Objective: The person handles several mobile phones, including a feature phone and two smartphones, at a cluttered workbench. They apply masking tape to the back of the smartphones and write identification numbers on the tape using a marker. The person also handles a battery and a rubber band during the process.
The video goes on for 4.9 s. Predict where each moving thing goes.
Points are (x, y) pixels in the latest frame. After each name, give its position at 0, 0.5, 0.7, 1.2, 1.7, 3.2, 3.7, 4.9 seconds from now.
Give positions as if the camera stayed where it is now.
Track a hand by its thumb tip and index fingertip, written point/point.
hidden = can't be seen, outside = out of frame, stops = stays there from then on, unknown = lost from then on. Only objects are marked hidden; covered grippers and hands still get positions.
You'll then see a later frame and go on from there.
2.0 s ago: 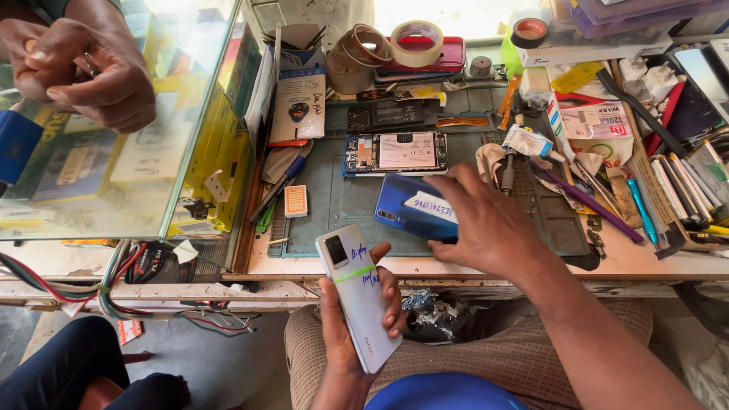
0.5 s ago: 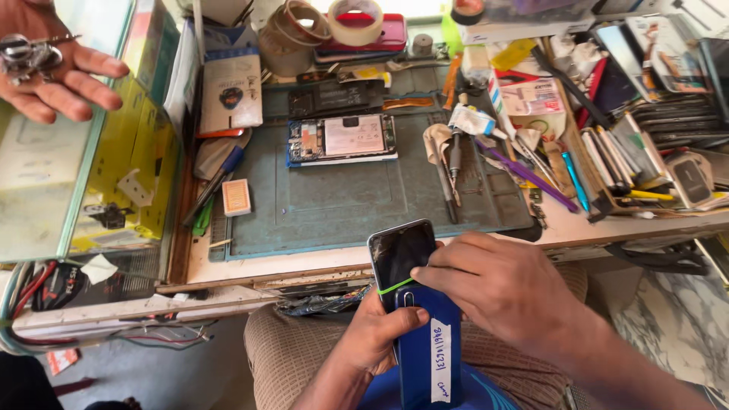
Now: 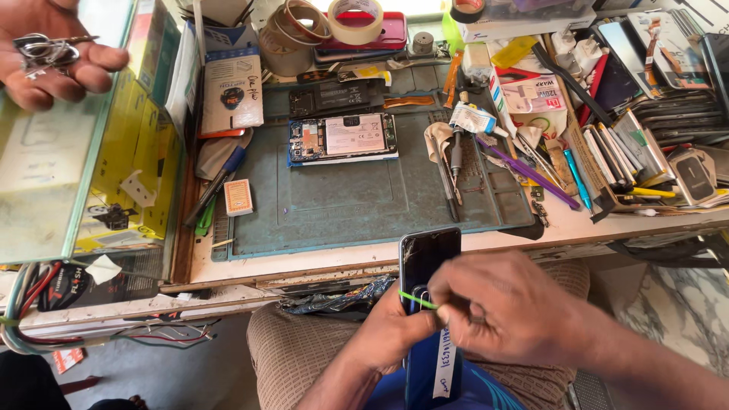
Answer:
blue smartphone with tape label: (433, 347) (444, 332) (445, 327) (529, 252) outside hidden hidden hidden
silver-white smartphone: (429, 273) (428, 303) (409, 316) (469, 240) (677, 84) hidden hidden hidden
green rubber band: (418, 300) (442, 306) (437, 325) (489, 246) (689, 60) hidden hidden hidden
left hand: (443, 320)/(448, 296) (438, 343)/(459, 308) (439, 346)/(452, 318) (447, 252)/(485, 231) (507, 265)/(504, 222) outside outside outside
right hand: (446, 316)/(446, 300) (502, 311)/(504, 300) (501, 356)/(492, 334) (476, 338)/(523, 244) (652, 127)/outside (389, 216)/(401, 201) (394, 213)/(404, 208) (398, 213)/(410, 208)

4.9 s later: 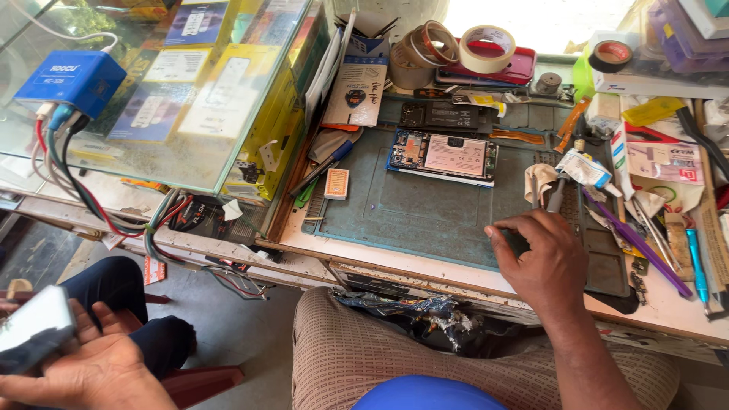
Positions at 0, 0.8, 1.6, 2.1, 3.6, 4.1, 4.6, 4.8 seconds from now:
black smartphone: (32, 330) (262, 308) (472, 309) (491, 325) (528, 336) (470, 315) (464, 343) (448, 331)
left hand: (1, 375)/(21, 328) (285, 310)/(284, 297) (412, 304)/(426, 287) (482, 347)/(469, 299) (502, 352)/(532, 354) (459, 310)/(479, 311) (467, 355)/(471, 323) (450, 342)/(465, 317)
right hand: (489, 232)/(502, 230) (482, 246)/(487, 244) (497, 330)/(511, 311) (518, 309)/(504, 297) outside unknown

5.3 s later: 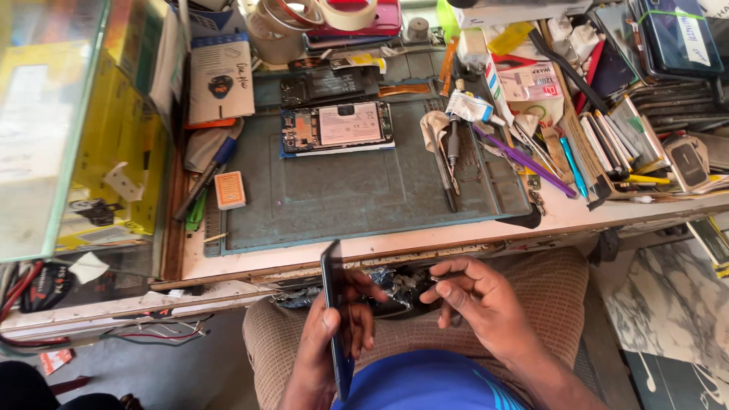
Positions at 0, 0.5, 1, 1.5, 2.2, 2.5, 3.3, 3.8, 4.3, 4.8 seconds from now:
black smartphone: (337, 321) (348, 299) (351, 291) (355, 284) (372, 279) (369, 278) (370, 275) (369, 271) (370, 247) (355, 214)
SIM ejector pin on a chain: (436, 280) (441, 289) (431, 302) (422, 318) (423, 305) (406, 305) (403, 299) (411, 295) (452, 290) hidden
left hand: (332, 312)/(368, 279) (345, 286)/(368, 260) (349, 272)/(365, 254) (358, 266)/(363, 251) (379, 262)/(378, 247) (380, 263)/(375, 244) (383, 262)/(372, 246) (387, 263)/(368, 249) (405, 254)/(357, 216) (382, 209)/(357, 181)
right hand: (446, 288)/(436, 278) (461, 296)/(453, 285) (440, 319)/(442, 307) (429, 332)/(434, 316) (438, 305)/(439, 289) (426, 311)/(429, 291) (419, 304)/(420, 292) (418, 298)/(423, 294) (458, 296)/(455, 281) outside

